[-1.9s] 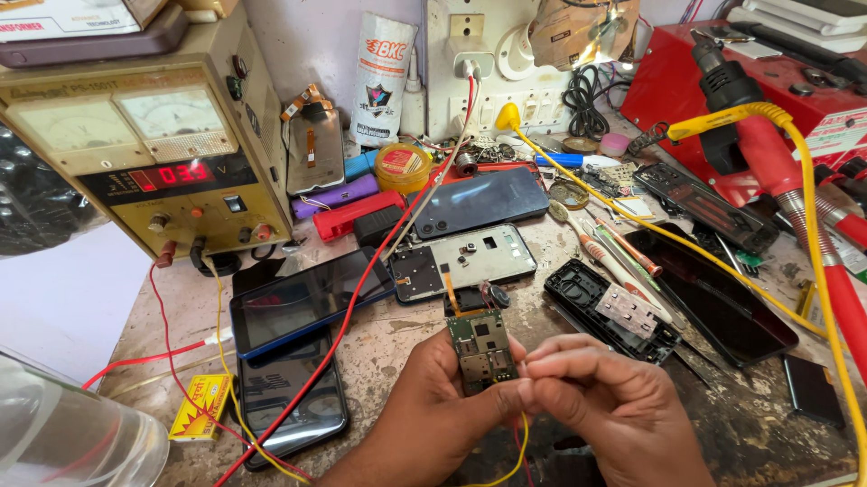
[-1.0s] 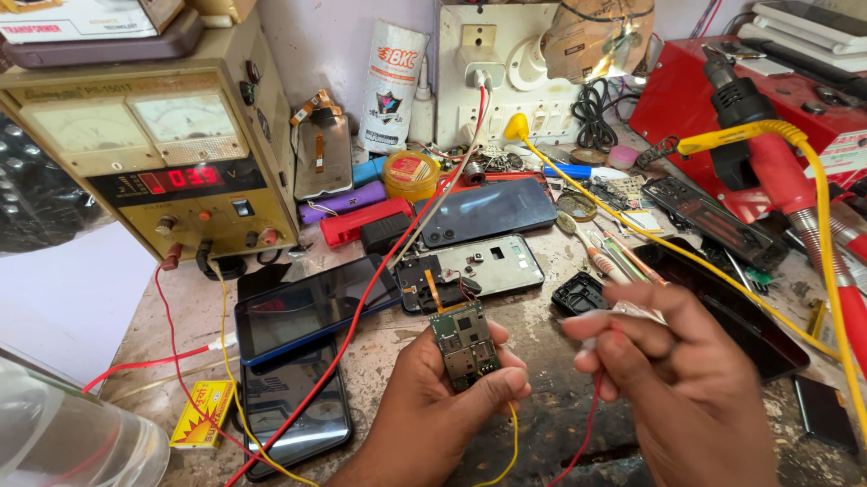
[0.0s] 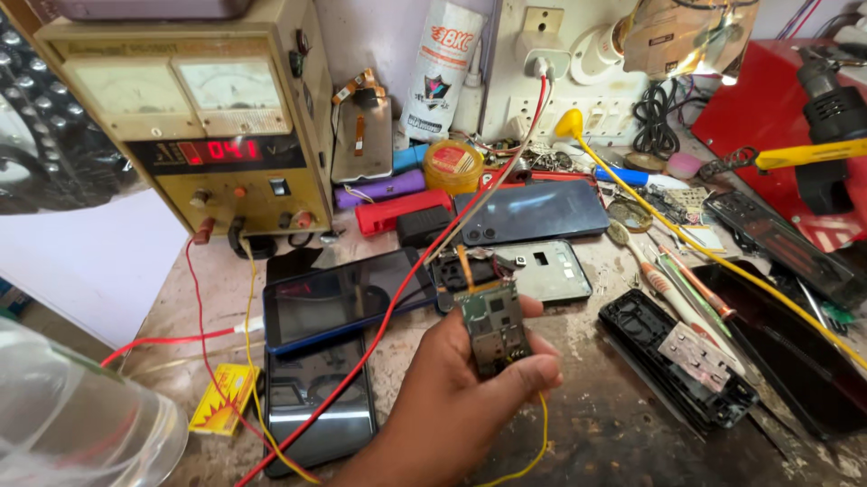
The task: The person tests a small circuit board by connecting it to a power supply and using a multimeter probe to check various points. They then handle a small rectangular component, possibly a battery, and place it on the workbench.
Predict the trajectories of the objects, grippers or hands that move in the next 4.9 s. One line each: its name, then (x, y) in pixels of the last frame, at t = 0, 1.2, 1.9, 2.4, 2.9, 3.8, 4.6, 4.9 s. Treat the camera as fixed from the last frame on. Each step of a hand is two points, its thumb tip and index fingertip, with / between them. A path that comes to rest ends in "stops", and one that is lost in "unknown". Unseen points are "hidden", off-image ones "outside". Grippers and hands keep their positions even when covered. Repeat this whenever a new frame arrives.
small green phone circuit board: (494, 326) (535, 334) (536, 340) (523, 328) (518, 321) (540, 349) (525, 340) (534, 342)
thin red power lead: (230, 403) (260, 414) (256, 413) outside outside outside outside outside
thin yellow power lead: (531, 464) outside outside outside (518, 486) outside stops
left hand: (548, 367)/(532, 318) (586, 387)/(581, 338) (584, 395)/(577, 339) (565, 374)/(564, 340) (557, 365)/(562, 338) (564, 383)/(562, 361) (571, 382)/(564, 359) (575, 384)/(564, 355)
right hand: (770, 187)/(758, 176) (640, 458)/(624, 433) (653, 445)/(636, 418) (627, 382)/(609, 368) (609, 379)/(597, 367) (589, 380)/(592, 384) (592, 397)/(592, 378) (593, 392)/(584, 398)

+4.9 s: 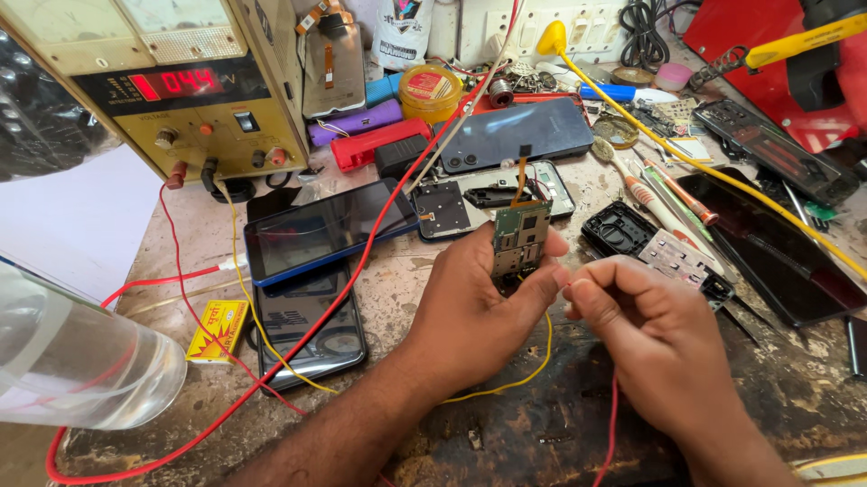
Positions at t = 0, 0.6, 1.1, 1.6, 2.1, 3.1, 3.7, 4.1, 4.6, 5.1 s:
small green phone circuit board: (519, 242) (518, 243) (521, 245) (518, 242) (522, 226) (528, 235) (541, 244) stops
thin red power lead: (612, 426) (599, 420) (611, 420) (603, 414) (586, 409) (596, 422) stops
thin yellow power lead: (519, 383) (519, 384) (521, 386) (519, 384) (520, 380) (535, 363) (544, 378) (545, 376) (547, 368) (550, 360)
left hand: (560, 277)/(549, 253) (557, 276)/(546, 255) (565, 279)/(555, 257) (568, 283)/(552, 257) (533, 259)/(563, 238) (544, 273)/(562, 222) (562, 292)/(574, 224) (563, 289)/(572, 232) (557, 281)/(576, 227) (555, 276)/(579, 222)
right hand: (579, 287)/(570, 296) (576, 289)/(580, 282) (595, 282)/(577, 302) (590, 285)/(570, 304) (597, 277)/(592, 262) (564, 308)/(563, 306) (571, 312)/(565, 316) (571, 312)/(566, 315) (575, 308)/(568, 311) (576, 301)/(574, 308)

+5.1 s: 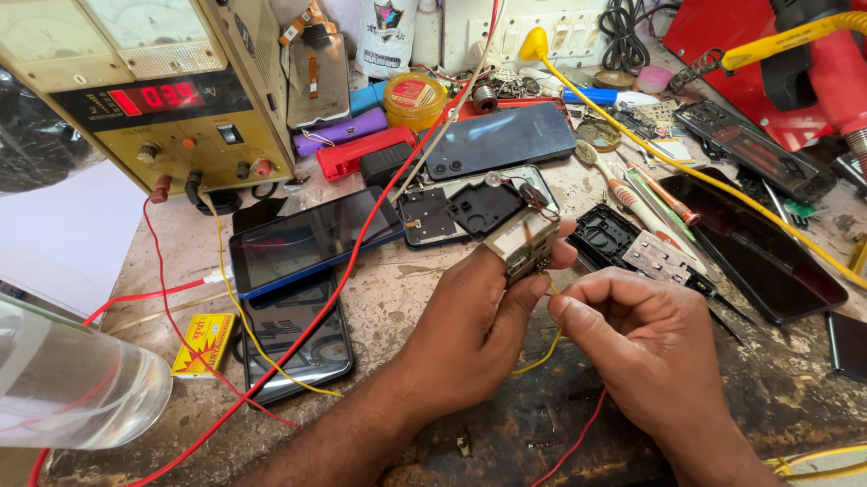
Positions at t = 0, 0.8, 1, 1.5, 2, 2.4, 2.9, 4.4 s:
thin red power lead: (589, 423) (591, 421) (591, 422) (589, 424) (591, 422) (570, 402) (570, 404) (569, 409)
thin yellow power lead: (535, 365) (540, 361) (540, 363) (542, 355) (542, 354) (543, 346) (544, 363) (546, 367)
left hand: (538, 281)/(560, 226) (549, 281)/(554, 227) (546, 285)/(548, 231) (535, 282)/(547, 232) (542, 282)/(553, 243) (540, 273)/(552, 238) (548, 290)/(567, 253) (547, 295)/(568, 250)
right hand: (561, 304)/(559, 311) (566, 302)/(563, 309) (566, 302)/(562, 309) (559, 302)/(554, 312) (565, 302)/(559, 308) (600, 278)/(596, 256) (596, 276)/(596, 258) (593, 277)/(591, 261)

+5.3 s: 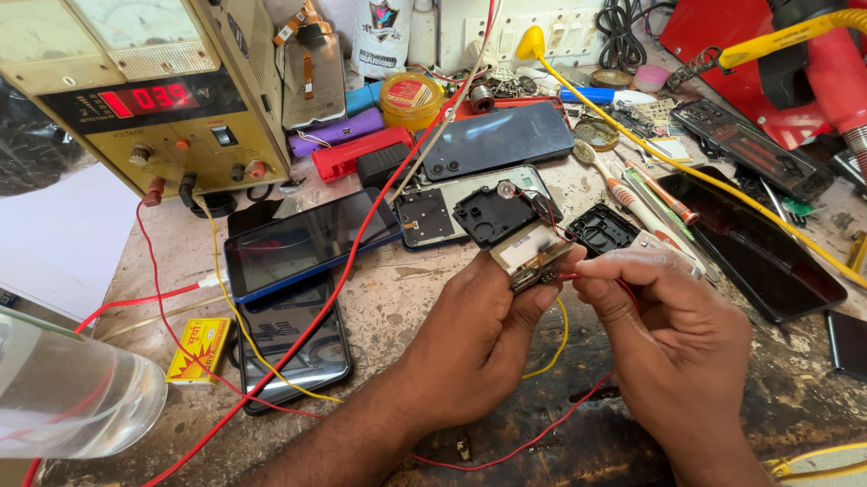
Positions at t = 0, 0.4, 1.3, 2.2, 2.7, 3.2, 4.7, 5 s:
small green phone circuit board: (532, 257) (530, 256) (534, 260) (518, 245) (528, 260) stops
thin red power lead: (568, 414) (572, 421) (570, 418) (516, 393) (501, 403) (490, 420) stops
thin yellow power lead: (543, 371) (543, 373) (545, 378) (532, 374) (529, 398) (533, 385) (535, 378) (535, 378)
left hand: (545, 298)/(566, 253) (545, 296)/(563, 252) (550, 300)/(570, 255) (536, 279)/(554, 249) (546, 300)/(571, 275) (543, 290)/(567, 266) stops
right hand: (587, 284)/(585, 270) (572, 290)/(579, 272) (579, 280)/(585, 265) (599, 271)/(579, 249) (585, 301)/(583, 289) (612, 299)/(627, 277) (616, 276)/(597, 292) (636, 282)/(623, 274)

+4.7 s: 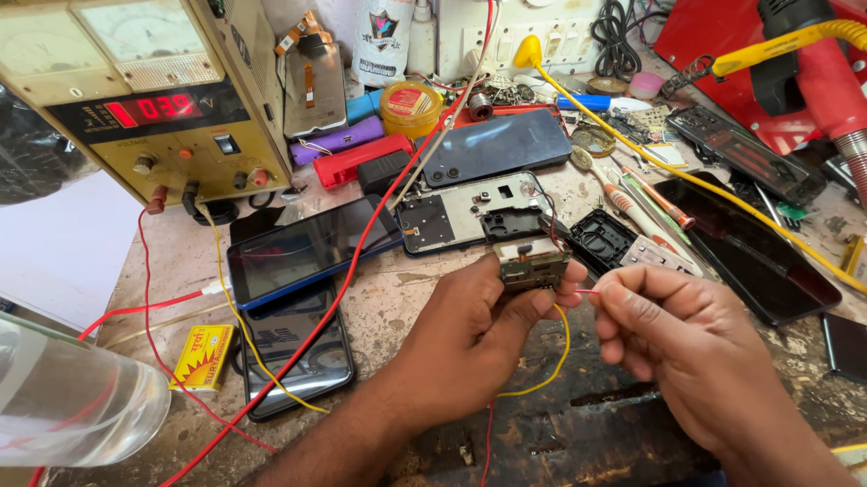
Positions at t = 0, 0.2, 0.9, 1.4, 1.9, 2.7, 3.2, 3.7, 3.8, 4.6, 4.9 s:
right hand: (614, 286)/(596, 301) (634, 292)/(621, 283) (613, 308)/(633, 280) (616, 303)/(605, 323) (603, 301)/(623, 288) (604, 299)/(624, 290) (619, 301)/(607, 331) (613, 305)/(634, 290) (614, 307)/(627, 296) (610, 301)/(627, 285) (611, 307)/(620, 293)

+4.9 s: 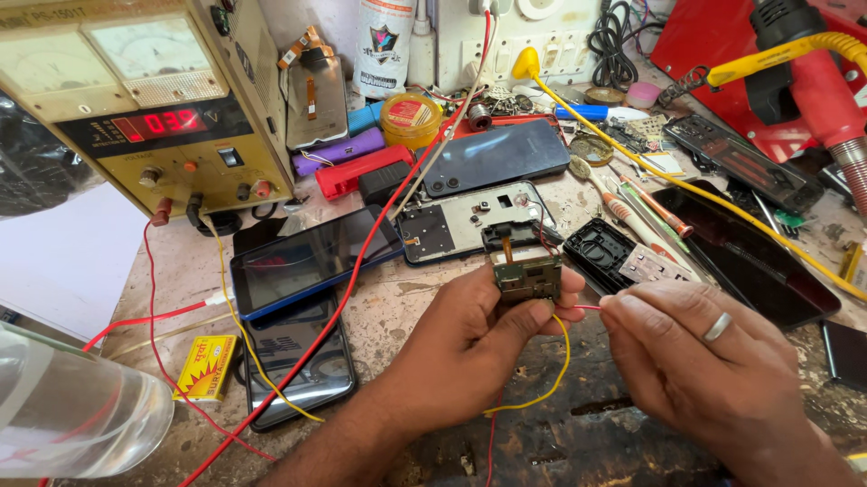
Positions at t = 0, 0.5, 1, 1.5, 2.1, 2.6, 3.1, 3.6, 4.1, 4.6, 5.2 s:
thin red power lead: (492, 436) (493, 436) (508, 413) (602, 403) (619, 421) (618, 424) (617, 423) (615, 421) (613, 422) (614, 429) (606, 430)
thin yellow power lead: (536, 400) (540, 406) (538, 404) (532, 393) (547, 398) (549, 400) (549, 401) (550, 400) (551, 402) (553, 400) (550, 382)
left hand: (547, 308)/(573, 286) (548, 315)/(574, 293) (549, 307)/(571, 283) (538, 297)/(554, 272) (557, 315)/(569, 285) (557, 320)/(577, 286) (561, 321)/(578, 287) (558, 319)/(579, 285) (563, 322)/(584, 285) (562, 318)/(579, 282) (560, 315)/(578, 278)
right hand: (609, 313)/(617, 298) (618, 306)/(613, 330) (608, 306)/(594, 285) (610, 286)/(589, 264) (604, 304)/(606, 284) (601, 304)/(606, 284) (596, 310)/(601, 290) (601, 309)/(605, 287) (598, 311)/(601, 290) (585, 327)/(584, 306) (573, 330)/(580, 303)

